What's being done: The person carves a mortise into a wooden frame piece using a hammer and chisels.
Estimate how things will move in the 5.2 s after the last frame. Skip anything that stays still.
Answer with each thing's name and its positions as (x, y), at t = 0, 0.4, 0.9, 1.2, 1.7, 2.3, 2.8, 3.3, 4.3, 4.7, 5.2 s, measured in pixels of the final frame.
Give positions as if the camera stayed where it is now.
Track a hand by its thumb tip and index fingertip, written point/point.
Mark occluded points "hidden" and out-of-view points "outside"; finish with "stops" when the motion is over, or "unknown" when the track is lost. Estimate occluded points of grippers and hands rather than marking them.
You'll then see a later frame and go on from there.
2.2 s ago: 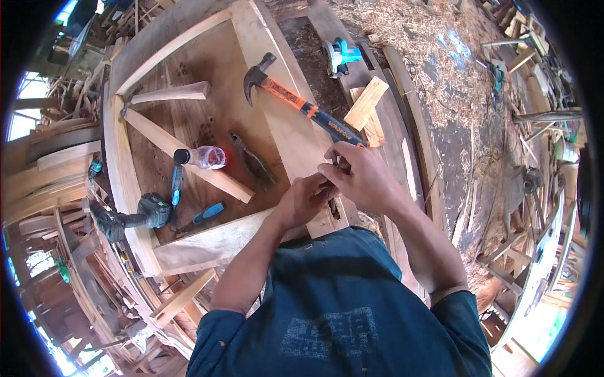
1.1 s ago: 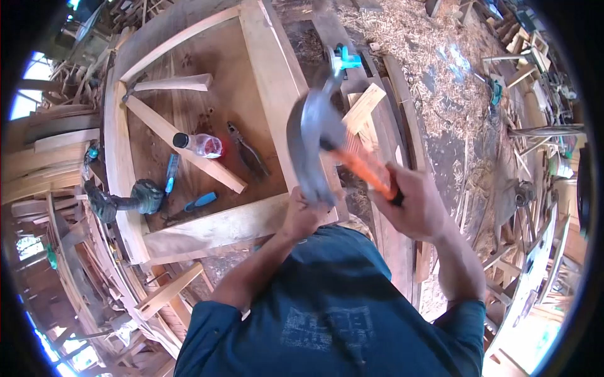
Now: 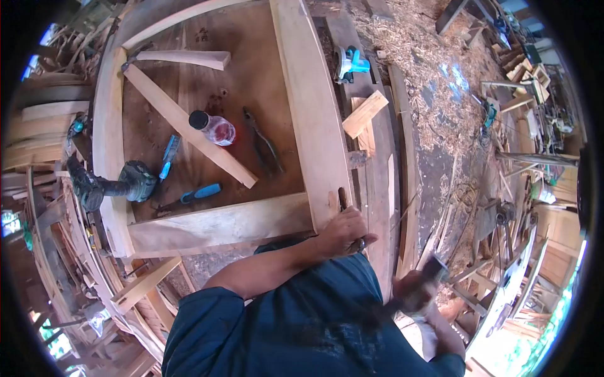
claw hammer with orange and black handle: (406, 302) (392, 324) (360, 284) (378, 285) (390, 291) (360, 300) (363, 359) (374, 369) (352, 305) (344, 285) (341, 275)
metal combination wrench: (354, 229) (351, 235) (354, 236) (359, 235) (357, 237) stops
left hand: (370, 237)/(362, 234) (369, 244)/(356, 239) (376, 247)/(361, 242) (360, 220)/(378, 203) (350, 149)/(346, 143) (345, 243)/(356, 216) (343, 241)/(356, 216) (364, 183)/(351, 173) (359, 170)/(349, 165) (357, 211)/(360, 192) (343, 241)/(354, 216)
right hand: (396, 280)/(402, 282) (386, 284)/(388, 297) (340, 287)/(346, 296) (361, 292)/(367, 294) (387, 313)/(393, 308) (340, 302)/(343, 309) (357, 328)/(350, 327) (365, 335)/(364, 334) (337, 302)/(333, 307) (333, 291)/(337, 294) (327, 284)/(331, 291)

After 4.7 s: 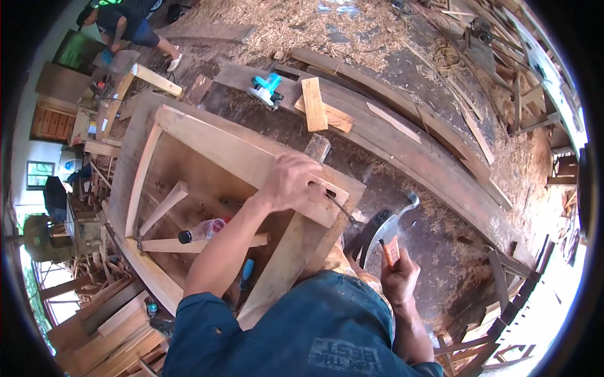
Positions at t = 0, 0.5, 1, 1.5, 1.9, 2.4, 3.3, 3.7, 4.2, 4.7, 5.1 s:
claw hammer with orange and black handle: (385, 245) (373, 241) (416, 257) (444, 312) (413, 295) (374, 242) (390, 255) (395, 257) (365, 247) (410, 292) (412, 273)
metal combination wrench: (343, 209) (345, 207) (351, 211) (351, 211) (351, 211) (345, 210) (341, 210) (341, 205) (342, 205) (344, 206) (328, 186)
left hand: (324, 187)/(318, 171) (342, 216)/(338, 189) (341, 216)/(338, 189) (340, 217)/(337, 189) (341, 217)/(336, 189) (339, 213)/(336, 185) (338, 220)/(337, 187) (341, 219)/(336, 187) (344, 220)/(337, 163) (343, 216)/(336, 158) (340, 188)/(332, 180)
right hand: (386, 257)/(391, 257) (371, 257)/(380, 260) (396, 260)/(398, 267) (406, 281)/(405, 287) (385, 263)/(388, 264) (378, 251)/(382, 256) (374, 259)/(378, 260) (371, 258)/(376, 258) (364, 253)/(368, 252) (383, 263)/(383, 268) (386, 254)/(390, 258)

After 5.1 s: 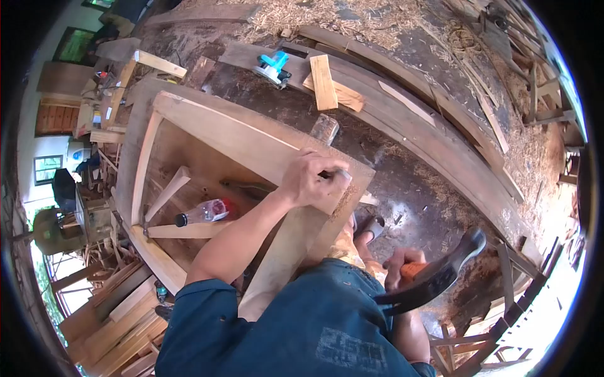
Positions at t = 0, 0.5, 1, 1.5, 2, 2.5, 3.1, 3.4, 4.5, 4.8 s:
claw hammer with orange and black handle: (420, 273) (430, 243) (418, 225) (277, 120) (233, 137) stops
metal combination wrench: (332, 175) (275, 146) (264, 157) (275, 204) (289, 182) (290, 172) (290, 159) (366, 177) (232, 166) (232, 166)
dark metal pliers: (245, 188) (245, 188) (245, 188) (245, 188) (245, 188) (245, 188) (245, 188) (245, 188) (239, 190) (257, 210)
left hand: (346, 176)/(339, 166) (286, 136)/(298, 142) (255, 139)/(272, 137) (249, 194)/(272, 188) (268, 168)/(274, 159) (289, 152)/(280, 143) (277, 148)/(287, 147) (371, 182)/(362, 158) (259, 189)/(231, 184) (255, 208)/(244, 200)
right hand: (394, 249)/(398, 255) (412, 252)/(413, 252) (401, 241)/(407, 245) (294, 144)/(288, 129) (218, 136)/(227, 135) (237, 183)/(235, 171) (249, 151)/(249, 144) (353, 182)/(355, 167) (224, 161)/(219, 155) (320, 209)/(301, 184)

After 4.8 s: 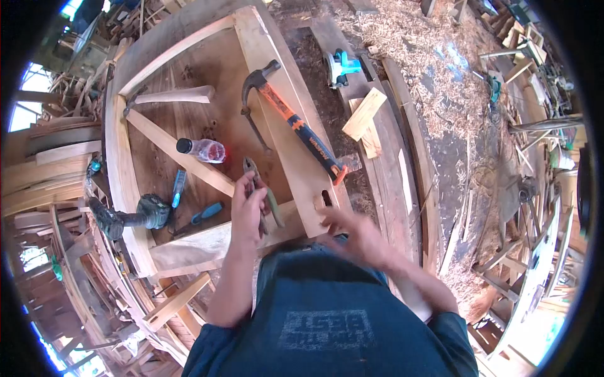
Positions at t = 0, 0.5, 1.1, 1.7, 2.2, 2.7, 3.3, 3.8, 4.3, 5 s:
dark metal pliers: (260, 191) (330, 245) (328, 229) (315, 201) (321, 210) (329, 201) (344, 214) (335, 190) (333, 183) (262, 196)
left hand: (262, 190)/(255, 174) (335, 239)/(339, 222) (330, 225)/(338, 221) (338, 219)/(333, 216) (344, 220)/(339, 212) (330, 227)/(331, 216) (298, 114)/(263, 106) (300, 118)/(266, 108) (293, 123)/(265, 111) (250, 203)/(255, 183)
right hand: (323, 243)/(322, 213) (359, 215)/(350, 201) (338, 179)/(332, 173) (325, 182)/(320, 177) (322, 187)/(316, 179) (309, 219)/(317, 179) (318, 207)/(318, 201) (309, 189)/(310, 184) (325, 183)/(340, 144) (257, 200)/(262, 186)

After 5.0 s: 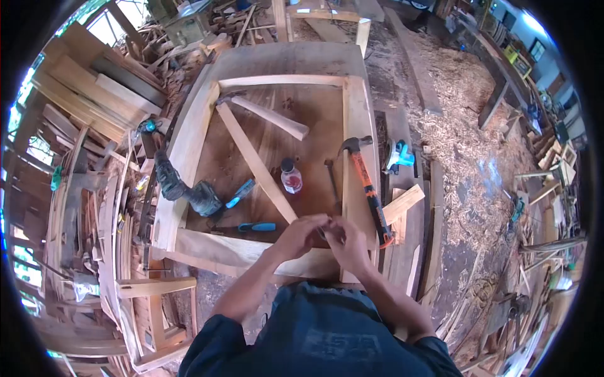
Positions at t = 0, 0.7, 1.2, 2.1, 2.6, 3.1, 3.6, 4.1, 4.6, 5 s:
claw hammer with orange and black handle: (365, 181) (365, 184) (419, 244) (411, 282) (406, 309) (380, 337) (366, 349) (358, 348) (352, 343) (354, 341)
metal combination wrench: (333, 184) (333, 184) (333, 185) (370, 294) (376, 299) (379, 289) (369, 283) (373, 292) (369, 280) (368, 285)
dark metal pliers: (323, 234) (325, 248) stops
left hand: (314, 234)/(328, 221) (330, 195)/(328, 191) (335, 190)/(335, 188) (373, 305)/(380, 287) (371, 314)/(385, 315) (380, 309)/(393, 304) (370, 309)/(370, 300) (379, 315)/(374, 304) (369, 303)/(371, 295) (362, 309)/(371, 304)
right hand: (329, 233)/(335, 225) (376, 219)/(383, 208) (405, 283)/(412, 272) (396, 302)/(403, 297) (398, 319)/(403, 318) (366, 338)/(369, 342) (351, 347)/(355, 353) (342, 345)/(347, 350) (340, 341)/(352, 340) (343, 343)/(354, 342)

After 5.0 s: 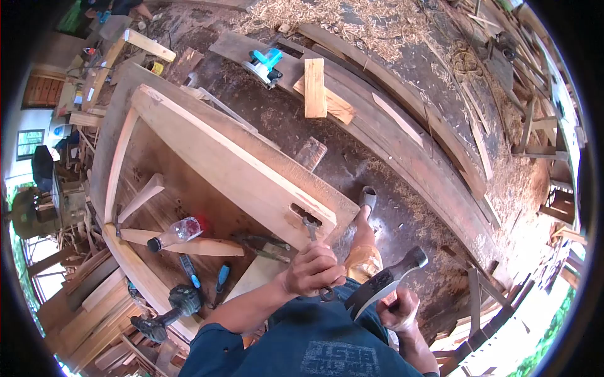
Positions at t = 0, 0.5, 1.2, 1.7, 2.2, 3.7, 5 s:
claw hammer with orange and black handle: (388, 290) (400, 282) (395, 285) (388, 303) (385, 308) (395, 322) (392, 281)
metal combination wrench: (317, 254) (322, 260) (323, 249) (316, 245) (287, 233) (334, 239) (338, 238)
left hand: (343, 278)/(343, 270) (355, 282)/(358, 263) (355, 280)/(339, 263) (345, 279)/(329, 266) (294, 244)/(298, 239) (353, 250)/(357, 240) (358, 236)/(349, 241)
right hand: (379, 302)/(387, 293) (384, 293)/(392, 292) (380, 294)/(388, 292) (369, 309)/(382, 303) (363, 314)/(375, 301) (373, 297)/(376, 302) (385, 281)/(384, 285)

